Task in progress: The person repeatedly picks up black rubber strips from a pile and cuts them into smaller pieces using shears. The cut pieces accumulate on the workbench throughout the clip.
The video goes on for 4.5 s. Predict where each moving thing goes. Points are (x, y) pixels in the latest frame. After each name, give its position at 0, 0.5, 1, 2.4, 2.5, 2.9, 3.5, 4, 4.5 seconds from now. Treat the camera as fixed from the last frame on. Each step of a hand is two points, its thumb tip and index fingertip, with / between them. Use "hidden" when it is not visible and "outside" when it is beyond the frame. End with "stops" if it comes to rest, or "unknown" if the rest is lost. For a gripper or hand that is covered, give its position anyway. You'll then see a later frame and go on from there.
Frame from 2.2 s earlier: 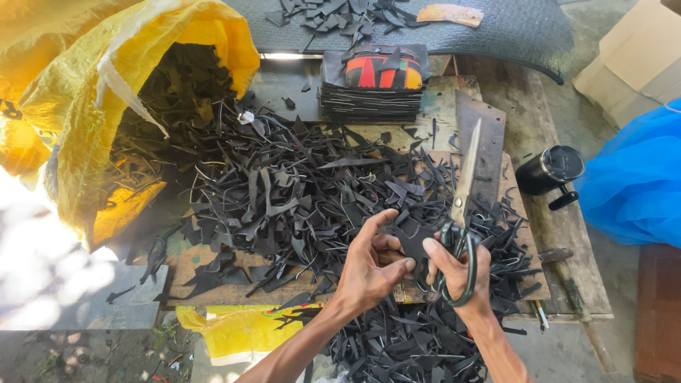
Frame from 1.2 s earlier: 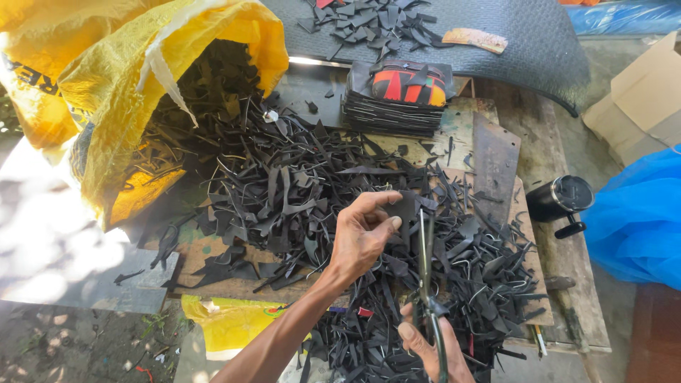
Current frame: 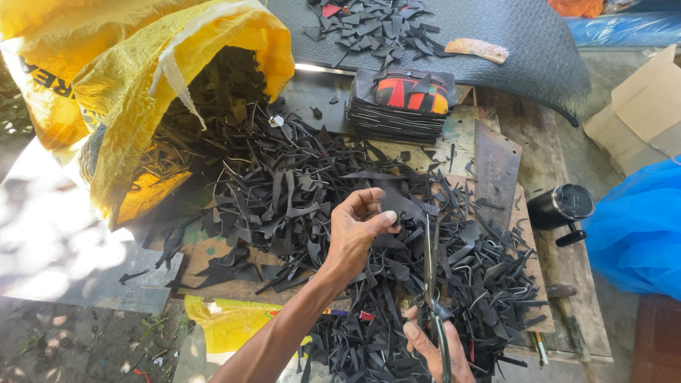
broad black rubber piece: (400, 204) (404, 205) (412, 206) (421, 224) (420, 224) (424, 231) (415, 228) (401, 214) (410, 219)
left hand: (390, 215)/(386, 203) (401, 216)/(376, 180) (391, 211)/(400, 194) (419, 232)/(412, 212) (419, 233)/(412, 213) (425, 240)/(419, 219) (407, 237)/(408, 221) (397, 225)/(392, 191) (407, 235)/(411, 213)
right hand: (409, 322)/(414, 314) (405, 328)/(410, 314) (402, 328)/(408, 311) (414, 303)/(412, 315) (414, 304)/(413, 327) (410, 307)/(411, 328) (417, 313)/(416, 331) (407, 318)/(411, 325) (398, 324)/(406, 314)

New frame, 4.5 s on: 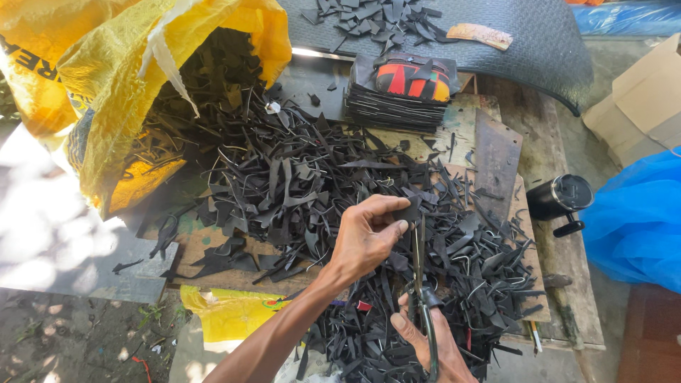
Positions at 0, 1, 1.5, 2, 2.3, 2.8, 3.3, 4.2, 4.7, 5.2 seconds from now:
large metal shears with dark handles: (420, 292) (419, 291) (421, 291) (422, 293) (422, 295) (431, 291) (435, 291) (442, 327) (436, 335) (438, 323)
broad black rubber piece: (408, 211) (408, 212) (413, 217) (413, 216) (413, 218) (421, 229) (428, 239) (445, 270) (405, 184) hidden
left hand: (405, 228)/(409, 205) (405, 226)/(406, 201) (411, 227)/(411, 203) (412, 229)/(410, 203) (413, 230)/(412, 206) (419, 243)/(422, 220) (426, 255)/(431, 228) (442, 284)/(450, 260) (394, 193)/(398, 179) (380, 239)/(389, 212)
right hand: (394, 316)/(401, 306) (392, 313)/(402, 302) (405, 305)/(406, 312) (410, 309)/(411, 327) (410, 311)/(413, 335) (412, 308)/(415, 322) (420, 306)/(417, 313) (426, 343)/(421, 351) (421, 348)/(420, 364) (422, 344)/(421, 344)

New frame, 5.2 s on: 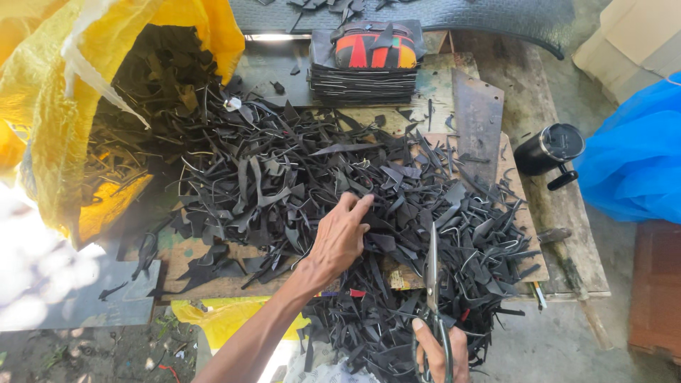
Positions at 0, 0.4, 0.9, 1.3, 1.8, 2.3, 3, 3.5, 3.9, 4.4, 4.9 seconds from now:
large metal shears with dark handles: (433, 306) (419, 314) (423, 344) (422, 292) (412, 290) (413, 295) (427, 295) (424, 295) (418, 297) (421, 294) (425, 293)
triangular black rubber piece: hidden (367, 223) (328, 202) (341, 207) (340, 209) (356, 223) (371, 234) (363, 227) (367, 229) (376, 242) (379, 232)
left hand: (364, 230)/(368, 200) (358, 223)/(366, 215) (330, 221)/(332, 208) (339, 222)/(336, 201) (331, 216)/(333, 204) (352, 230)/(350, 211) (362, 238)/(362, 231) (357, 231)/(355, 225) (365, 231)/(358, 235) (379, 242)/(372, 244) (370, 244)/(362, 235)
right hand: (418, 330)/(419, 329) (417, 348)/(417, 334) (424, 359)/(439, 346) (409, 324)/(419, 334) (395, 315)/(403, 324) (394, 327)/(402, 324) (416, 319)/(419, 335) (408, 318)/(413, 328) (402, 319)/(406, 326) (409, 317)/(410, 326) (409, 315)/(414, 329)

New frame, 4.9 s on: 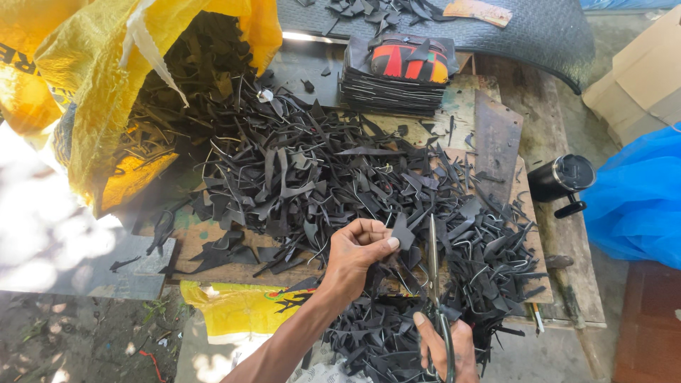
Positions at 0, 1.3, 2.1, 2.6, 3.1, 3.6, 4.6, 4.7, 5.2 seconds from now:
large metal shears with dark handles: (435, 298) (422, 301) (423, 302) (424, 308) (460, 302) (458, 303) (487, 290) (487, 288) (518, 283)
triangular black rubber piece: (402, 233) (418, 246) (418, 247) (419, 249) (368, 139) hidden hidden hidden hidden
left hand: (392, 243)/(384, 233) (415, 252)/(416, 228) (414, 253)/(415, 227) (418, 258)/(418, 232) (356, 172)/(351, 149) (380, 283)/(369, 266) (421, 261)/(430, 217) (428, 269)/(436, 219) (435, 290)/(449, 263)
right hand: (417, 318)/(421, 332) (403, 332)/(407, 308) (404, 351)/(401, 332) (412, 329)/(411, 338) (441, 320)/(441, 333) (439, 320)/(439, 336) (464, 304)/(463, 326) (465, 304)/(464, 325) (499, 294)/(495, 310)

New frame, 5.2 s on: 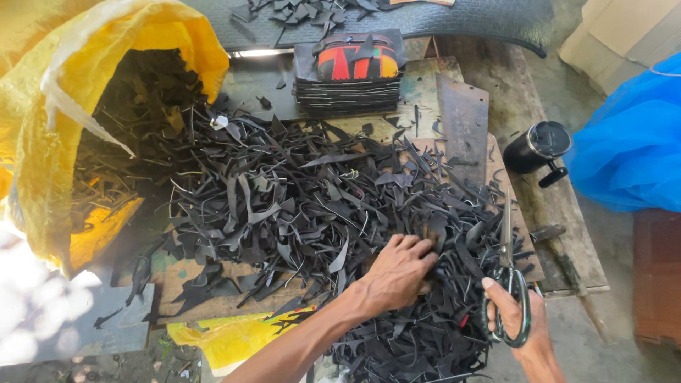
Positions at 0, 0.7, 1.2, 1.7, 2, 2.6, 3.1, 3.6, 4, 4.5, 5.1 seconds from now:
large metal shears with dark handles: (507, 266) (503, 285) (448, 305) (428, 299) (426, 300) (414, 314) (472, 299) (466, 299) (503, 286) (506, 293) (541, 296)
long black rubber strip: hidden (427, 205) (424, 211) (424, 229) (415, 234) (388, 259) hidden hidden hidden hidden hidden
small black rubber scrap: hidden hidden hidden hidden hidden hidden (410, 225) (342, 157) hidden hidden hidden
small pointed black rubber scrap: hidden hidden hidden hidden hidden hidden hidden hidden (439, 246) (459, 232) hidden
left hand: (422, 289)/(432, 259) (422, 210)/(419, 196) (399, 212)/(385, 214) (410, 236)/(406, 225) (410, 240)/(403, 227) (384, 255)/(381, 249) (402, 243)/(411, 229) (332, 149)/(336, 129) (437, 247)/(439, 240) (457, 216)/(455, 215) (442, 278)/(453, 244)
right hand: (488, 281)/(488, 298) (475, 306)/(474, 317) (429, 343)/(433, 330) (406, 325)/(413, 323) (414, 322)/(414, 325) (401, 335)/(406, 349) (453, 316)/(452, 331) (447, 318)/(449, 335) (478, 302)/(474, 322) (481, 307)/(479, 327) (501, 306)/(491, 319)

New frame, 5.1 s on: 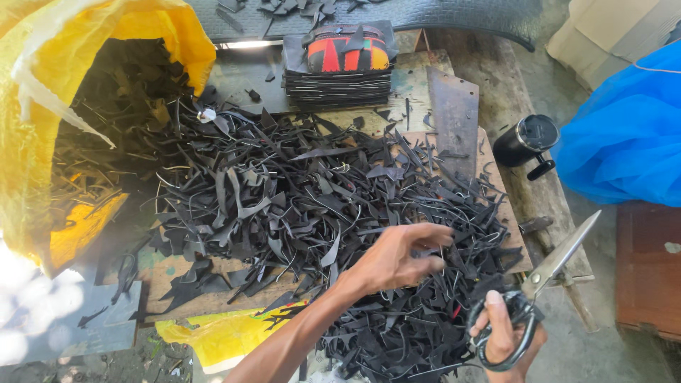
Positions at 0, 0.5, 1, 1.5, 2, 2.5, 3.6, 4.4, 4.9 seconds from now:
large metal shears with dark handles: (532, 287) (500, 284) (492, 285) (488, 282) (485, 283) (479, 286) (470, 279) (543, 255) (499, 270)
handful of black rubber scraps: hidden (316, 228) (298, 184) (284, 176) (342, 157) (353, 168) hidden hidden hidden
yellow-backed rubber strip: hidden hidden hidden (315, 156) (332, 163) hidden (267, 205) (374, 234) hidden
left hand: (435, 271)/(446, 237) (402, 310)/(418, 268) (307, 206)/(313, 179) (285, 182)/(256, 150) (362, 235)/(378, 166) (353, 206)/(359, 153) (275, 220)/(258, 220) (349, 280)/(360, 268) (380, 284)/(370, 266)
right hand: (493, 298)/(484, 311) (467, 300)/(462, 320) (462, 302)/(460, 317) (458, 300)/(458, 310) (457, 304)/(461, 320) (450, 302)/(451, 314) (449, 305)/(446, 305) (508, 275)/(506, 287) (472, 289)/(471, 306)

